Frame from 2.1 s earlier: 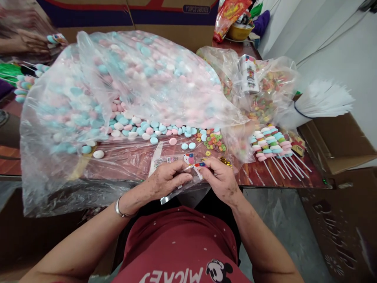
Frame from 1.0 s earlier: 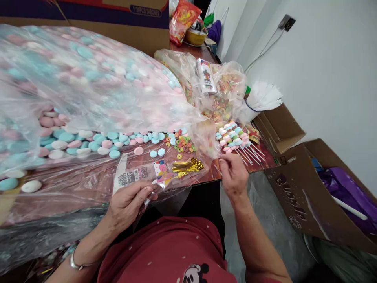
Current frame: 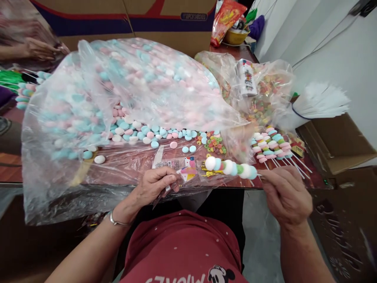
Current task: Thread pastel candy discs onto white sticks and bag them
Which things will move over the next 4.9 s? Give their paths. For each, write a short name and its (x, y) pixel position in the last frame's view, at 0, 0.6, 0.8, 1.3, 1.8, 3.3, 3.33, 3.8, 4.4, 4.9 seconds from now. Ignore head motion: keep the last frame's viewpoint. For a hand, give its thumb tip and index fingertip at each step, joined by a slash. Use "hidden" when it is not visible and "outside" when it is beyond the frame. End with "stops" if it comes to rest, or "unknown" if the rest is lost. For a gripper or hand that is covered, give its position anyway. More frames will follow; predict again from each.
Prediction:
clear printed candy wrapper: (176, 180) (177, 183) (178, 185) (179, 185) (179, 189) (185, 189) (185, 188) (186, 190) (162, 159) (161, 153)
pastel candy skewer with blue bottom disc: (231, 168) (212, 176) (213, 179) (212, 181) (210, 183) (204, 186) (204, 185) (206, 184) (203, 178) (190, 174)
left hand: (176, 176)/(176, 182) (179, 180)/(174, 188) (179, 182)/(174, 189) (179, 182)/(172, 189) (180, 185)/(174, 191) (187, 188)/(186, 191) (187, 189)/(187, 191) (194, 195)/(196, 192) (197, 179)/(212, 169) (156, 162)/(158, 150)
right hand: (261, 177)/(254, 170) (247, 180)/(237, 174) (247, 181)/(238, 176) (247, 181)/(238, 175) (243, 180)/(235, 177) (236, 180)/(234, 190) (236, 180)/(234, 190) (235, 180)/(230, 185) (225, 189)/(222, 198) (212, 190)/(208, 198)

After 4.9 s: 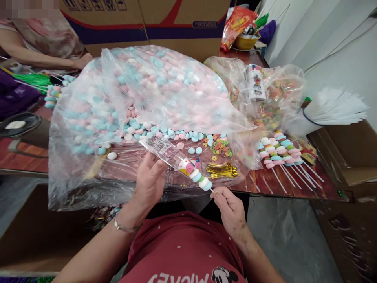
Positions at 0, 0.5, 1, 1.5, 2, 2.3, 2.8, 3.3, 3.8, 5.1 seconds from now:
clear printed candy wrapper: (169, 153) (172, 158) (178, 158) (178, 157) (173, 160) (173, 157) (179, 160) (178, 164) (185, 169) (184, 172)
pastel candy skewer with blue bottom disc: (196, 175) (188, 176) (194, 175) (192, 174) (186, 178) (188, 176) (190, 176) (186, 175) stops
left hand: (165, 160)/(166, 150) (180, 144)/(178, 150) (190, 149)/(187, 157) (186, 149)/(187, 153) (175, 138)/(172, 145) (180, 142)/(176, 147) (189, 152)/(182, 156) (184, 144)/(182, 150) (197, 159)/(190, 167) (202, 179)/(200, 175)
right hand: (217, 192)/(212, 200) (207, 196)/(202, 200) (210, 192)/(205, 198) (207, 198)/(201, 199) (204, 201)/(198, 205) (207, 198)/(200, 202) (207, 196)/(200, 199) (204, 194)/(199, 202) (203, 193)/(198, 194) (197, 204)/(193, 213)

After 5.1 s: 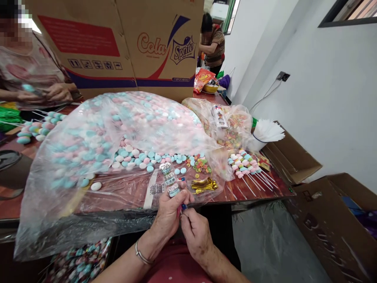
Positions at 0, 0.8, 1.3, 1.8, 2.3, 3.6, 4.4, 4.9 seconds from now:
clear printed candy wrapper: (172, 187) (195, 196) (191, 190) hidden hidden (179, 200) (194, 203) (191, 199)
pastel candy skewer with blue bottom disc: (172, 187) (195, 196) (191, 190) hidden hidden (179, 202) (194, 204) (191, 199)
gold twist tie: hidden hidden hidden hidden hidden hidden (237, 177) (196, 190)
left hand: (187, 188)/(185, 187) (194, 207)/(198, 209) (193, 215)/(197, 224) (191, 211)/(197, 212) (186, 225)/(177, 238) (184, 194)/(182, 201) (199, 197)/(200, 202) (196, 192)/(196, 198)
right hand: (184, 216)/(182, 226) (192, 209)/(187, 211) (190, 207)/(185, 210) (189, 209)/(186, 213) (184, 218)/(185, 229) (218, 187)/(215, 190) (237, 175)/(231, 173) (196, 181)/(195, 181)

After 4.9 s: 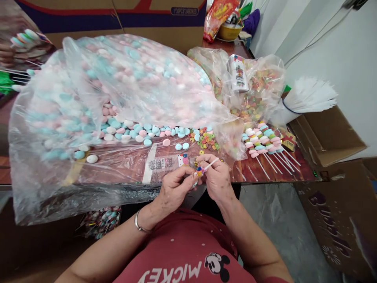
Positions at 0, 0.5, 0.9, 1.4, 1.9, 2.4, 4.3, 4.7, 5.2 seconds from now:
clear printed candy wrapper: (192, 182) (184, 173) (186, 173) (172, 190) (160, 175) (146, 157) hidden hidden hidden
pastel candy skewer with blue bottom disc: (192, 182) (184, 173) (186, 173) (172, 190) (159, 175) (144, 157) hidden hidden hidden
gold twist tie: (199, 172) (191, 166) (192, 160) (187, 159) (180, 158) (173, 157) hidden hidden hidden
clear printed candy wrapper: (167, 163) (167, 163) (167, 163) (167, 163) (167, 163) (167, 163) (167, 163) (178, 162) (182, 173)
left hand: (198, 176)/(198, 182) (191, 168)/(187, 168) (193, 163)/(190, 167) (192, 190)/(192, 191) (185, 168)/(191, 172) (153, 155)/(170, 144) unknown
right hand: (198, 162)/(198, 161) (196, 169)/(194, 168) (196, 169)/(190, 167) (193, 187)/(190, 187) (194, 167)/(192, 172) (182, 160)/(177, 167) (182, 156)/(183, 155) (183, 158)/(182, 159) (193, 166)/(191, 173)

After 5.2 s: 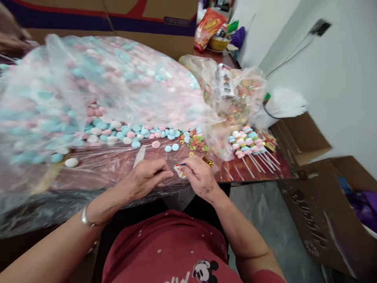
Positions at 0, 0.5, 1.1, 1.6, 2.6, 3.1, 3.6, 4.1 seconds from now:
clear printed candy wrapper: (173, 173) (178, 185) (183, 185) (173, 182) (167, 183) (159, 165) (159, 152) (162, 146)
pastel candy skewer with pink bottom disc: hidden hidden hidden (220, 166) (196, 179) (193, 175) (188, 173) (181, 170)
left hand: (172, 172)/(164, 180) (181, 178)/(176, 186) (182, 180)/(181, 186) (174, 177)/(174, 187) (174, 178)/(168, 188) (164, 152)/(178, 170) (177, 158)/(181, 155) (169, 134)/(175, 146)
right hand: (183, 165)/(182, 173) (194, 173)/(195, 181) (253, 158)/(250, 160) (246, 173)/(241, 167) (221, 176)/(214, 177) (215, 185)/(207, 185) (206, 187)/(199, 188) (196, 191)/(189, 191)

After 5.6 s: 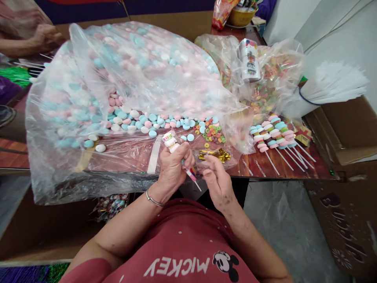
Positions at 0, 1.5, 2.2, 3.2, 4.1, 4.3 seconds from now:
clear printed candy wrapper: (178, 154) hidden hidden (181, 184) (193, 177) (192, 176)
pastel candy skewer with pink bottom disc: (178, 154) hidden hidden (181, 184) (193, 177) (192, 176)
gold twist tie: hidden hidden hidden (240, 151) (207, 162) (204, 159)
left hand: (193, 141)/(183, 149) (190, 190)/(189, 193) (197, 187)/(197, 192) (196, 170)/(191, 175) (207, 159)/(201, 161) (206, 158)/(199, 161)
right hand: (201, 171)/(199, 160) (198, 191)/(202, 195) (206, 184)/(208, 191) (247, 151)/(237, 146) (213, 158)/(206, 154) (208, 161)/(202, 161)

